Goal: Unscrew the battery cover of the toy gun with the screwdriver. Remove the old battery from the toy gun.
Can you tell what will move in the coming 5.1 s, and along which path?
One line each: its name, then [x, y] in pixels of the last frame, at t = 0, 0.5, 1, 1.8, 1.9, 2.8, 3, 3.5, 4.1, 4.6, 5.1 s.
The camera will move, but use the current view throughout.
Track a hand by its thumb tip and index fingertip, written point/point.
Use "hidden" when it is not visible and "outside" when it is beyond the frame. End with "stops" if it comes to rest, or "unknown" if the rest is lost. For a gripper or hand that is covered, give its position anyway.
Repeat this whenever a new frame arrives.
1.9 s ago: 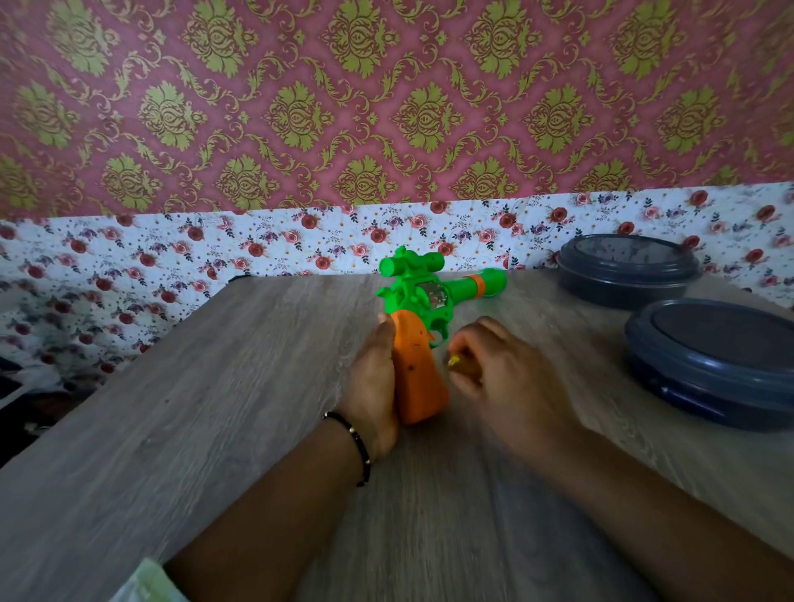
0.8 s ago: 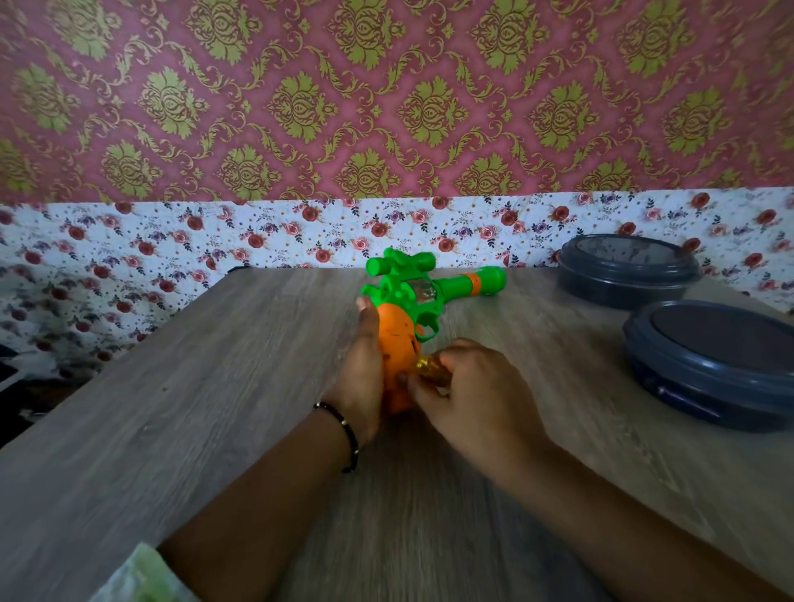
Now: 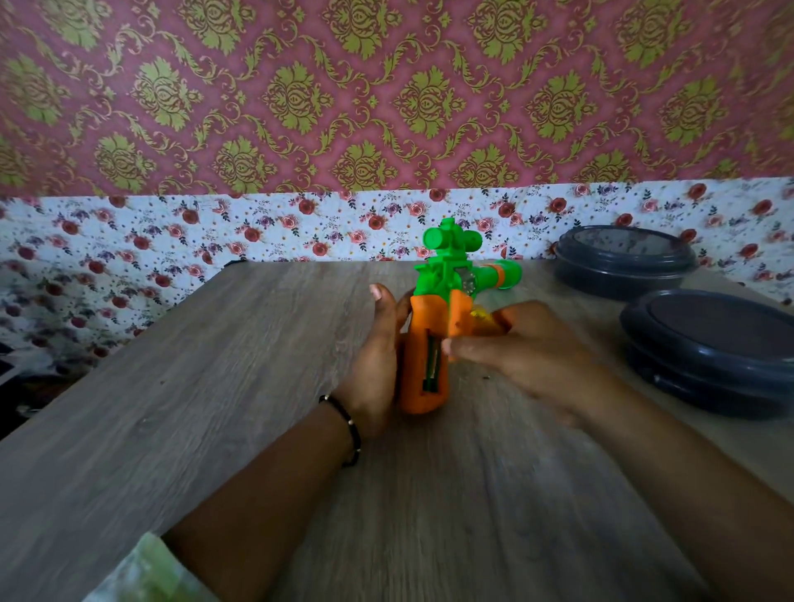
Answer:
green and orange toy gun: [444, 288] [423, 294] [402, 292] stops
yellow screwdriver: [486, 319] [529, 350] [482, 268] [461, 297] [459, 299] [485, 297] [489, 305] [478, 305] [475, 306] [459, 316] [442, 316]
orange battery cover: [459, 320] [509, 362] [499, 360] stops
black and white AA battery: [435, 364] [414, 359] [403, 357] stops
left hand: [377, 284]/[445, 293] [353, 288]/[412, 290] [349, 286]/[409, 306] [346, 294]/[414, 311] [346, 293]/[411, 308] [344, 295]/[409, 309] [347, 296]/[407, 309] [344, 294]/[413, 307] [347, 294]/[405, 306] [347, 296]/[412, 315] [376, 312]/[396, 312]
right hand: [442, 343]/[486, 361] [513, 359]/[540, 356] [451, 247]/[431, 279] [406, 309]/[420, 310] [405, 311]/[417, 318] [436, 302]/[434, 306] [437, 315]/[436, 305] [427, 317]/[424, 310] [424, 321]/[429, 318] [409, 324]/[415, 327] [400, 324]/[412, 333]

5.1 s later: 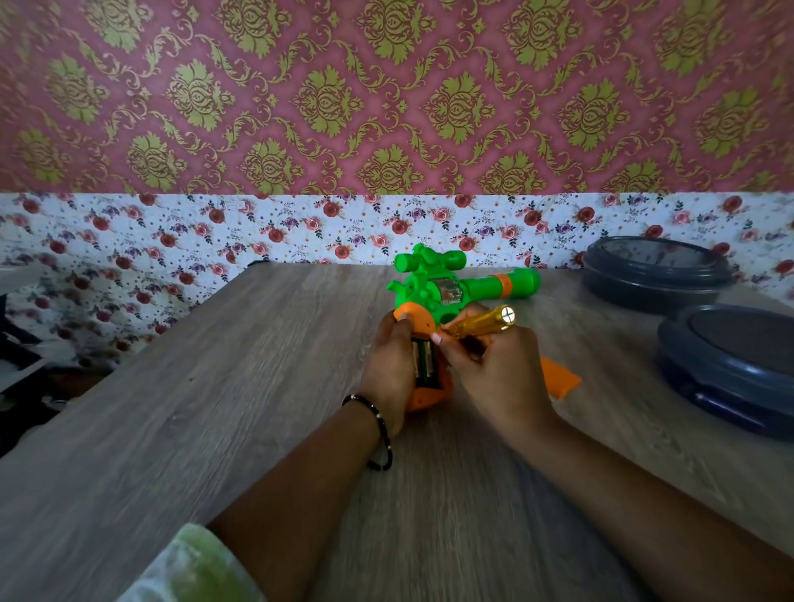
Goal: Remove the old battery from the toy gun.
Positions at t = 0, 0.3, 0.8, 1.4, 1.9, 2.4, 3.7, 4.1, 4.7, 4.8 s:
yellow screwdriver: [478, 324] [478, 295] [462, 275] [497, 333] [488, 345] [490, 292] [476, 366] [471, 375] [484, 365] [489, 357]
black and white AA battery: [428, 362] [429, 363] [430, 362] [430, 362] [430, 362] [433, 363] [434, 363] [439, 367] [444, 370] [446, 370]
right hand: [435, 330]/[446, 340] [436, 315]/[452, 332] [435, 317]/[441, 318] [444, 330]/[454, 342] [441, 339]/[452, 347] [437, 317]/[451, 322] [440, 347]/[433, 342] [452, 359]/[445, 348] [445, 352]/[446, 344] [446, 354]/[451, 344]

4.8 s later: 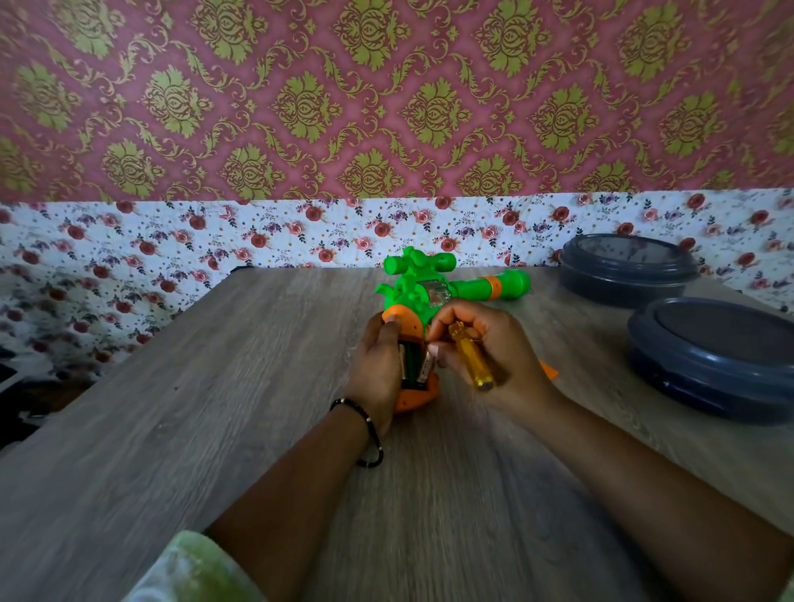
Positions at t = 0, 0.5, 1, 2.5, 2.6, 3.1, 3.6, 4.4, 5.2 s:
yellow screwdriver: [469, 354] [473, 347] [575, 311] [470, 324] [470, 325] [445, 301] [431, 267] [451, 366] [593, 340]
black and white AA battery: [427, 367] [432, 366] [516, 373] [568, 404] stops
black and white AA battery: [404, 364] [405, 362] [403, 363] [404, 364] [404, 364] [406, 363] [408, 362] [410, 369] [560, 403]
left hand: [393, 315]/[414, 320] [400, 313]/[420, 319] [390, 316]/[401, 317] [395, 310]/[414, 314] [390, 314]/[413, 316] [403, 308]/[418, 313] [404, 304]/[418, 308] [388, 307]/[412, 326] [386, 313]/[411, 328]
right hand: [428, 352]/[432, 342] [427, 338]/[444, 337] [525, 354]/[525, 332] [414, 338]/[418, 336] [415, 337]/[416, 335] [398, 327]/[402, 326] [408, 316]/[402, 320] [413, 358]/[415, 346] [572, 391]/[574, 381]

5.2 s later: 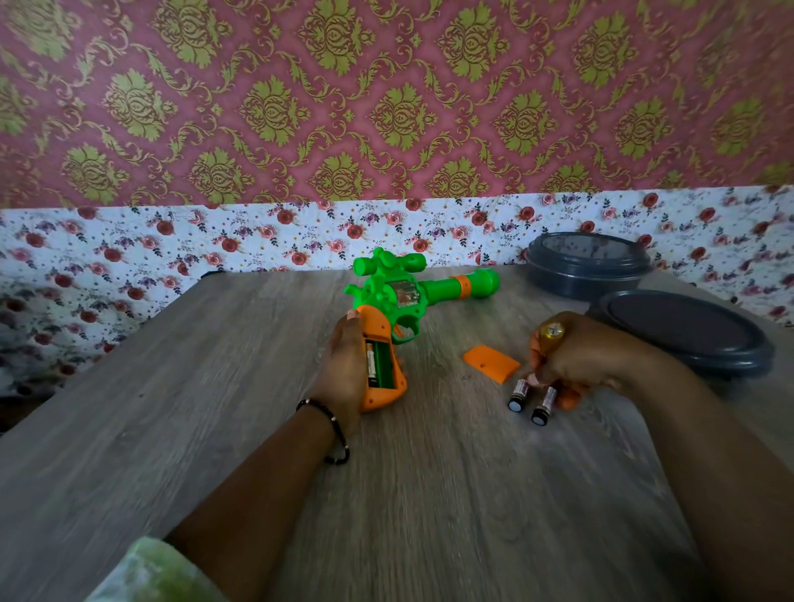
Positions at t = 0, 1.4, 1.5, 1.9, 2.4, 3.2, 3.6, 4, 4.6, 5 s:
yellow screwdriver: [551, 333] [429, 319] [420, 310] [420, 292] [412, 264] [436, 339] [430, 342] [545, 312] [532, 362] [531, 343]
black and white AA battery: [521, 393] [508, 383] stops
black and white AA battery: [372, 362] hidden hidden hidden [380, 363] [378, 365] [387, 373] [517, 369] [543, 417] [538, 403]
left hand: [355, 313]/[381, 327] [357, 296]/[386, 314] [358, 295]/[388, 311] [353, 295]/[392, 311] [362, 301]/[394, 317] [390, 332]/[389, 323] [413, 332]/[397, 327] [412, 335]/[392, 315] [398, 346]/[387, 313] [389, 330]/[386, 320]
right hand: [533, 382]/[534, 372] [376, 320]/[391, 337] [374, 316]/[391, 338] [377, 298]/[382, 316] [387, 276]/[392, 307] [401, 346]/[395, 326] [393, 366]/[392, 335] [514, 350]/[510, 330] [525, 398]/[525, 377] [532, 358]/[524, 345]

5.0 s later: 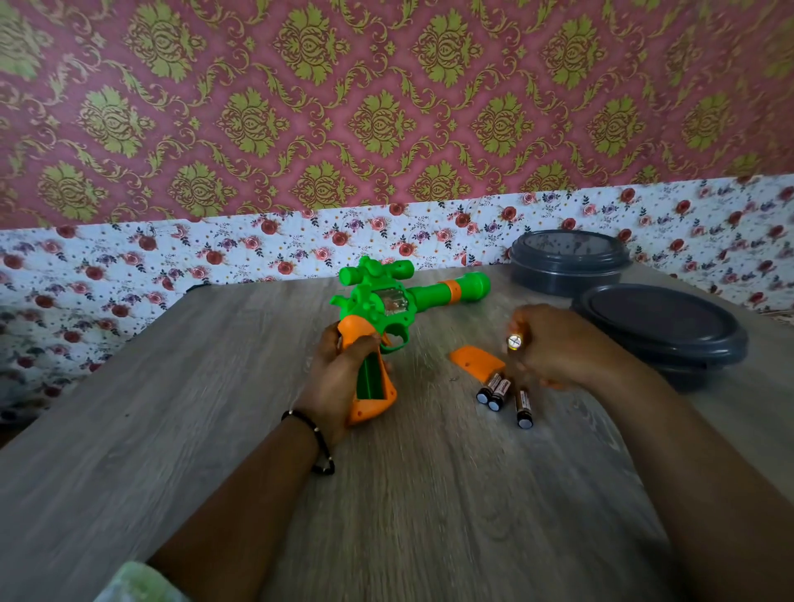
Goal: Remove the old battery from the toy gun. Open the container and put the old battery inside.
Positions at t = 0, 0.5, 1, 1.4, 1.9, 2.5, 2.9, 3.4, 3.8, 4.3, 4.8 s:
green and orange toy gun: [381, 313] [367, 321] [362, 332] [360, 333] [365, 324] stops
yellow screwdriver: [515, 341] [429, 430] [420, 443] stops
round translucent gray container: [567, 277] [567, 277] [567, 277] [567, 277] [567, 277] [578, 273] [569, 283] [517, 317] [499, 328] [493, 332] [487, 332]
round gray plastic lid: [569, 249] [569, 249] [569, 249] [569, 249] [569, 249] [573, 244] [565, 251] [517, 277] [499, 288] [497, 286] [492, 286]
left hand: [375, 336]/[372, 326] [354, 329]/[344, 352] [347, 334]/[325, 343] [342, 342]/[320, 346] [451, 294]/[422, 277] [556, 279]/[565, 241] [540, 288]/[551, 255] [456, 316]/[463, 288] [460, 339]/[443, 283] [487, 349]/[439, 273] [487, 344]/[436, 275]
right hand: [517, 357]/[508, 344] [427, 414]/[376, 403] [415, 422]/[362, 413] [417, 380]/[384, 373] [561, 320]/[562, 323] [551, 347]/[551, 347] [543, 337]/[542, 328] [556, 290]/[559, 268] [508, 333]/[517, 289] [505, 341]/[525, 312] [495, 340]/[499, 305]

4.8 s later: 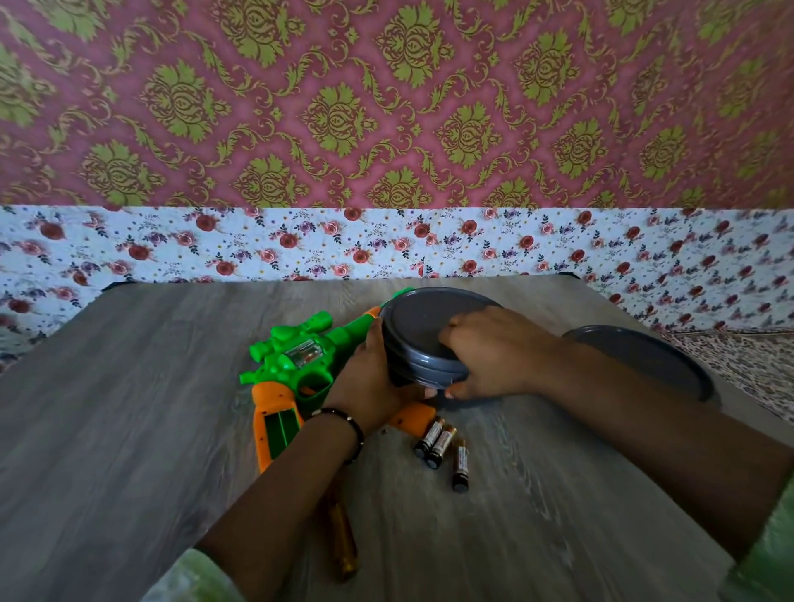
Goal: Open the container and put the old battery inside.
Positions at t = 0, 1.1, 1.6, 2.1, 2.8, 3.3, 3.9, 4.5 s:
black and white AA battery: [440, 447] [440, 447] [440, 447] [440, 447] [440, 447] [440, 447] [446, 448] [454, 436]
black and white AA battery: [429, 438] [429, 438] [429, 438] [429, 438] [429, 438] [429, 439] [429, 440] [430, 421]
black and white AA battery: [460, 467] [460, 467] [460, 467] [460, 467] [460, 467] [461, 448] [464, 450] [469, 441]
round translucent gray container: [434, 371] [442, 361] [456, 357] [459, 352] stops
round gray plastic lid: [443, 324] [441, 317] [444, 299] [479, 287] [492, 298] stops
left hand: [432, 386]/[386, 304] [442, 373]/[360, 302] [441, 386]/[369, 309] [422, 386]/[386, 311] [418, 378]/[410, 338] [427, 416]/[438, 405] [420, 446]/[425, 428] [427, 435]/[435, 391]
right hand: [440, 389]/[448, 348] [459, 370]/[459, 353] [467, 330]/[444, 304] [496, 312]/[490, 289] [436, 461]/[444, 427] [426, 474]/[438, 419] [435, 460]/[443, 420] [458, 468]/[444, 424]

